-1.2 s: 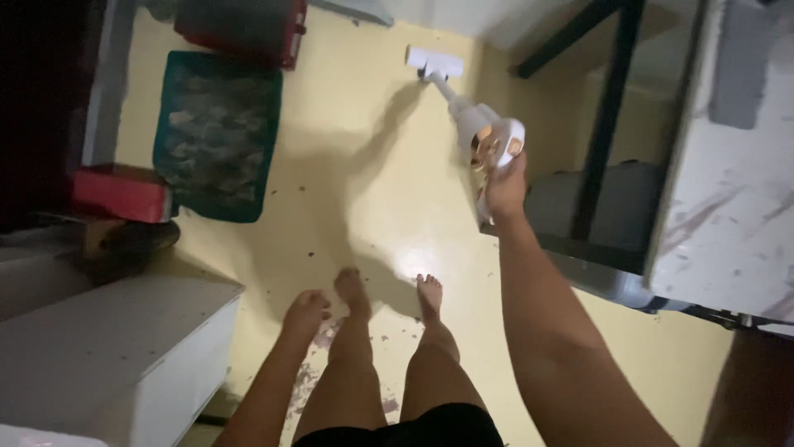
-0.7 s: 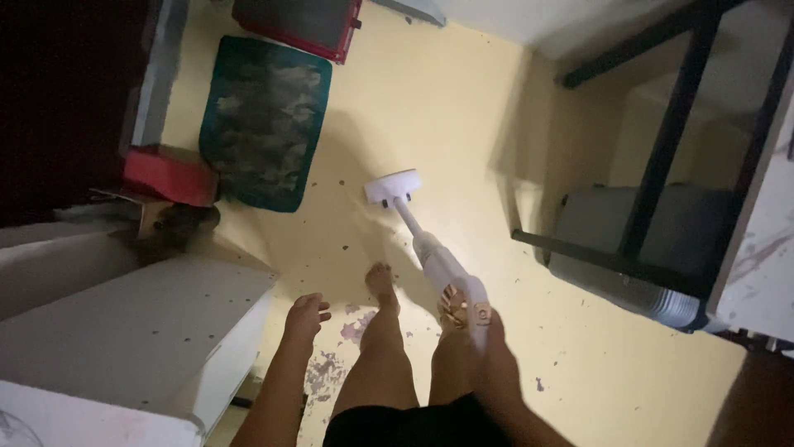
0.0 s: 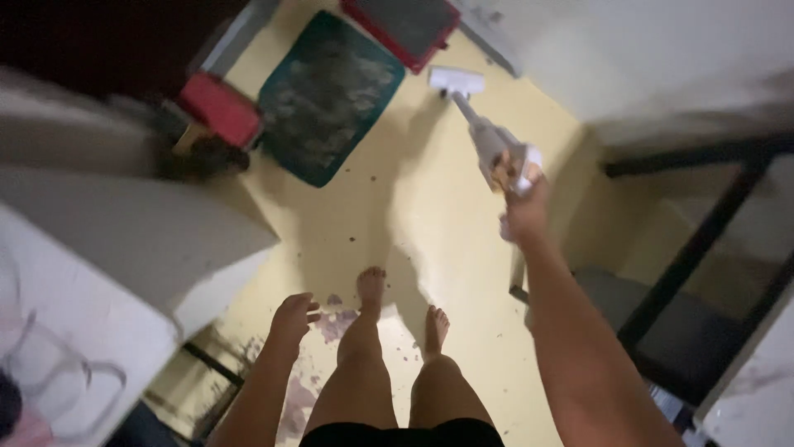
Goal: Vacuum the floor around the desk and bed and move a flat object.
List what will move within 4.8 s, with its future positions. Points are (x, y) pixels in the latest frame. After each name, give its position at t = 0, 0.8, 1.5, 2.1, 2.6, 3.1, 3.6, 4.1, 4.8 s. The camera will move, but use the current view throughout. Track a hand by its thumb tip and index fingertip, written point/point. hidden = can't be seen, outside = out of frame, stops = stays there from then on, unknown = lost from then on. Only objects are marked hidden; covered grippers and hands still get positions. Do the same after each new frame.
white stick vacuum cleaner: (486, 137) (382, 266) (419, 314) (520, 264) (532, 268) (515, 272) (506, 275) stops
left hand: (308, 297)/(311, 296) (386, 385)/(384, 385) (395, 378)/(395, 372) (413, 316)/(410, 314) (452, 262)/(443, 263) (491, 276)/(481, 279) (456, 254)/(451, 260) (345, 191)/(351, 194) outside/(302, 9)
right hand: (510, 190)/(533, 173) (449, 321)/(436, 285) (500, 358)/(484, 329) (632, 320)/(620, 306) (634, 316)/(631, 314) (586, 310)/(587, 306) (569, 298)/(570, 284) (537, 230)/(539, 216) (542, 63)/(532, 71)

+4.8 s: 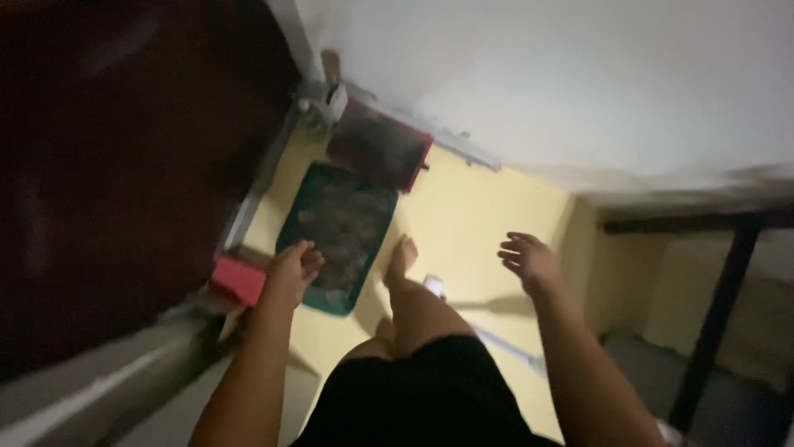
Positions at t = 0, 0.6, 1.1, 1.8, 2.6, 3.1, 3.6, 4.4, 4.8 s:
flat red box with dark gray top: (380, 145) (380, 145) (380, 145) (380, 154) (375, 175) (396, 190) stops
left hand: (304, 243)/(312, 246) (335, 185)/(324, 179) (333, 148)/(329, 146) (337, 136)/(330, 140) (337, 152)/(325, 153) (355, 172)/(348, 174) (362, 166)/(355, 183) (366, 153)/(363, 167) (363, 151)/(356, 166)
right hand: (515, 241)/(509, 238) (423, 170)/(426, 173) (423, 172)/(431, 177) (429, 170)/(422, 170) (422, 195)/(426, 203) (453, 208)/(443, 211) (456, 214)/(451, 221) (460, 218)/(450, 221) (452, 215)/(447, 218)

